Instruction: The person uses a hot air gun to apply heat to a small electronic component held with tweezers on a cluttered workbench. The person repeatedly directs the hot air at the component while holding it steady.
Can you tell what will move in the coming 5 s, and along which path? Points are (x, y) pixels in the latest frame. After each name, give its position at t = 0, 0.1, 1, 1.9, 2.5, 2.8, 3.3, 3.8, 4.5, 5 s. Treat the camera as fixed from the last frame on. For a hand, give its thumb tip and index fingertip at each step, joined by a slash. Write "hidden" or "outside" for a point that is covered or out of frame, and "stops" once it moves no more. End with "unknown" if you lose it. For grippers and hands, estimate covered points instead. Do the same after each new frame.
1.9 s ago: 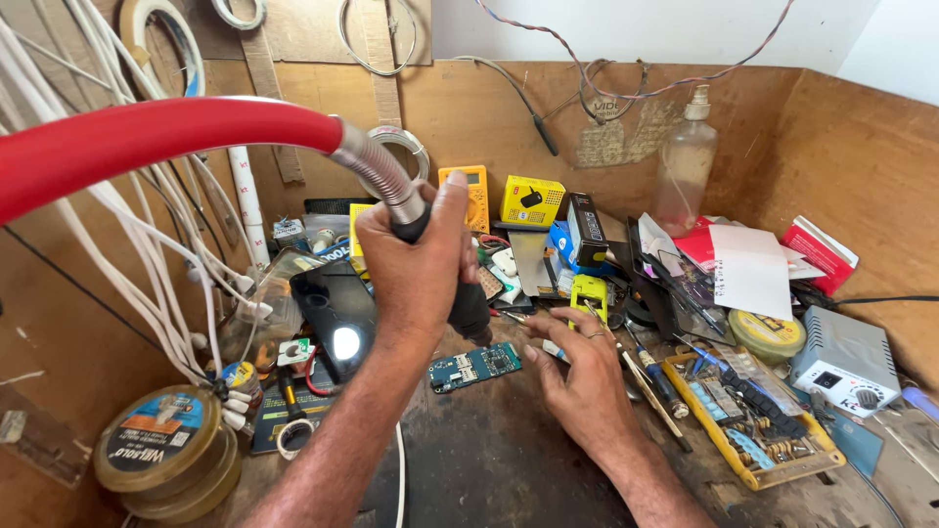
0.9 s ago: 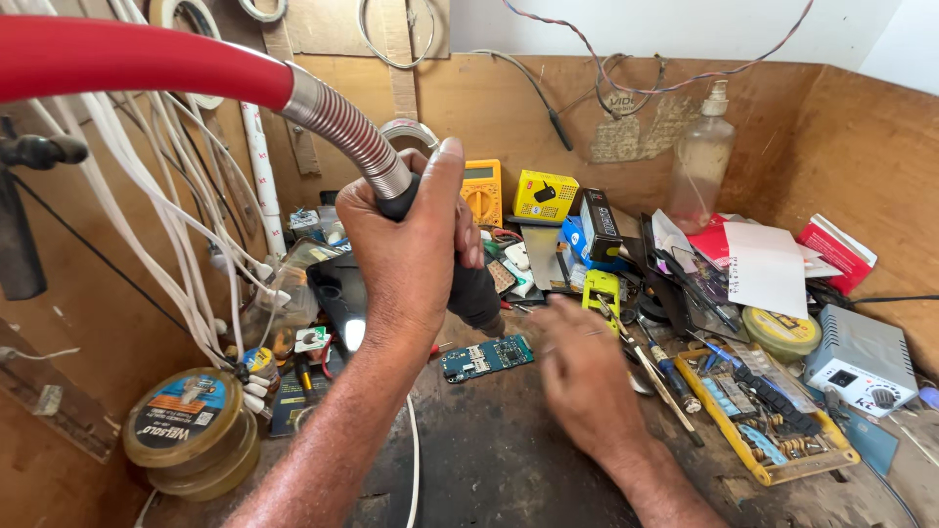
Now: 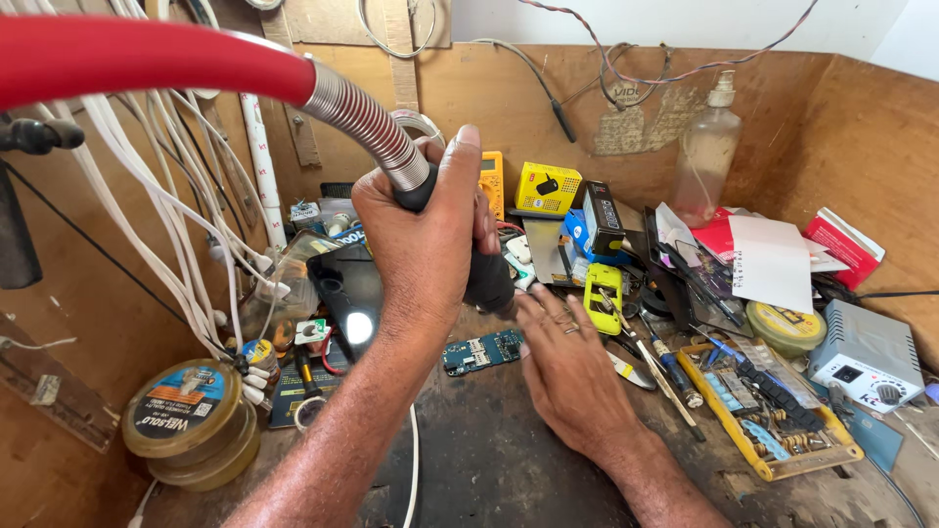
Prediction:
hot air gun with black handle and red hose: (424, 202) (421, 203) (511, 271) (527, 288) (543, 307) (534, 312) (544, 282) (520, 306) (406, 282) (386, 293)
left hand: (470, 135)/(462, 188) (468, 135)/(463, 186) (560, 271)/(479, 208) (362, 465)/(283, 425) (684, 408)/(583, 312) (629, 444)/(527, 349) outside/(424, 418) (583, 336)/(548, 244) (286, 62)/(373, 273) (290, 89)/(367, 271)
right hand: (527, 348)/(519, 310) (536, 334)/(528, 311) (530, 237)/(492, 243) (529, 255)/(514, 278) (554, 268)/(536, 292) (544, 275)/(527, 298) (564, 240)/(533, 251) (541, 241)/(502, 247) (615, 280)/(522, 274) (612, 271)/(510, 267)

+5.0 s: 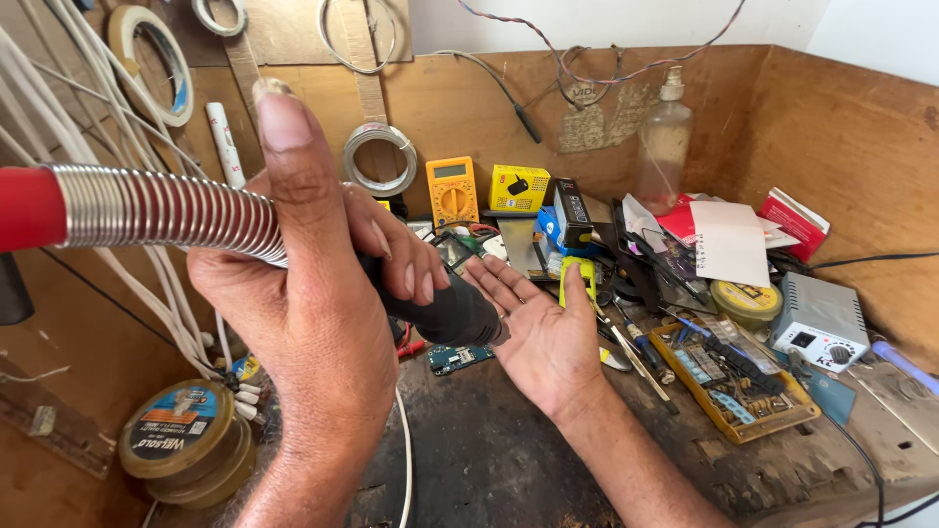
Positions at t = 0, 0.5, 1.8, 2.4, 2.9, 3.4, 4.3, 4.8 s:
hot air gun with black handle and red hose: (367, 276) (366, 260) (376, 180) (391, 195) (414, 212) (427, 217) (416, 214) (407, 212)
left hand: (273, 102)/(349, 260) (298, 124)/(358, 236) (412, 165)/(410, 163) (431, 165)/(432, 198) (458, 183)/(456, 221) (475, 188)/(462, 222) (467, 189)/(455, 228) (454, 189)/(446, 224)
right hand: (580, 257)/(485, 261) (557, 239)/(494, 252) (476, 310)/(488, 241) (486, 357)/(481, 303) (526, 294)/(526, 275) (527, 296)/(531, 280) (528, 295)/(535, 277) (538, 297)/(545, 283)

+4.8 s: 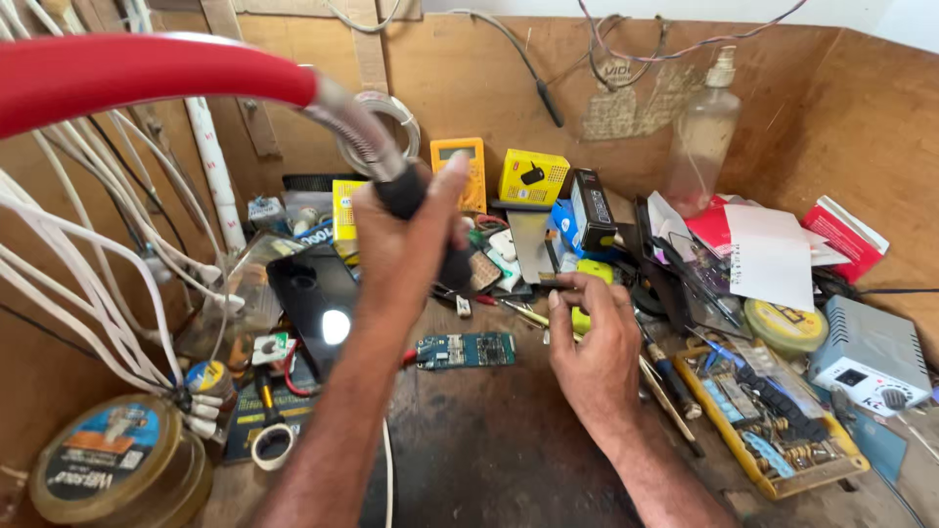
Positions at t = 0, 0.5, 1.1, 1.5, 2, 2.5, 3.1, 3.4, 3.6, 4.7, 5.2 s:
hot air gun with black handle and red hose: (405, 199) (426, 206) (415, 202) (424, 204) (436, 209) (435, 206) (453, 206) (453, 204) (427, 208) stops
left hand: (464, 175)/(452, 217) (483, 180)/(462, 216) (472, 174)/(454, 222) (485, 177)/(473, 227) (484, 183)/(475, 229) (489, 180)/(483, 232) (506, 182)/(491, 234) (503, 179)/(488, 229) (487, 179)/(473, 223) (493, 185)/(477, 231) (489, 183)/(476, 232)
right hand: (555, 305)/(564, 290) (532, 322)/(523, 293) (504, 354)/(504, 308) (541, 311)/(540, 289) (537, 306)/(544, 290) (542, 305)/(550, 286) (546, 303)/(554, 286) stops

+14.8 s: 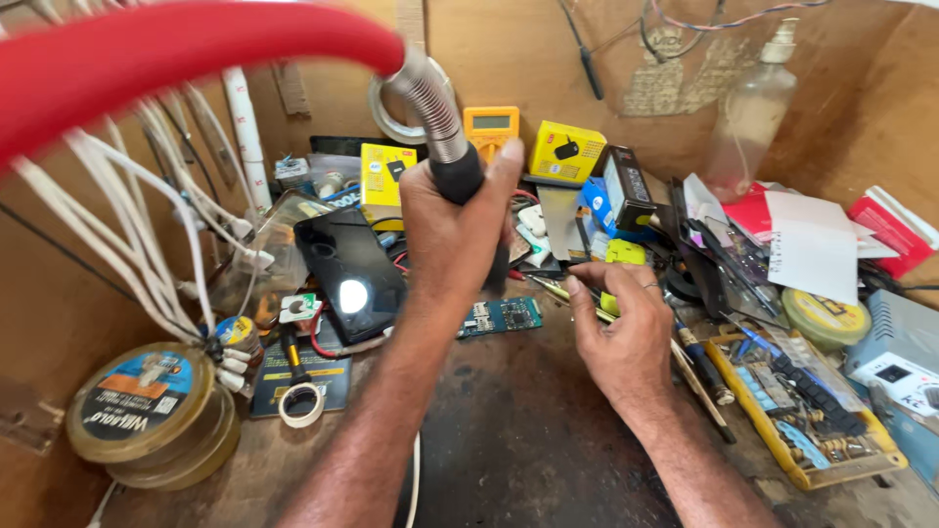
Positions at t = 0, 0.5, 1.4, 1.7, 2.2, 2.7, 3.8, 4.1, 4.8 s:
hot air gun with black handle and red hose: (458, 180) (477, 187) (466, 183) (467, 185) (465, 185) (480, 207) (485, 155) (477, 153) (451, 158)
left hand: (522, 152)/(510, 204) (528, 145)/(515, 197) (532, 157)/(519, 206) (535, 155)/(522, 204) (529, 157)/(514, 209) (542, 171)/(517, 225) (558, 138)/(526, 189) (551, 138)/(517, 187) (519, 152)/(492, 190)

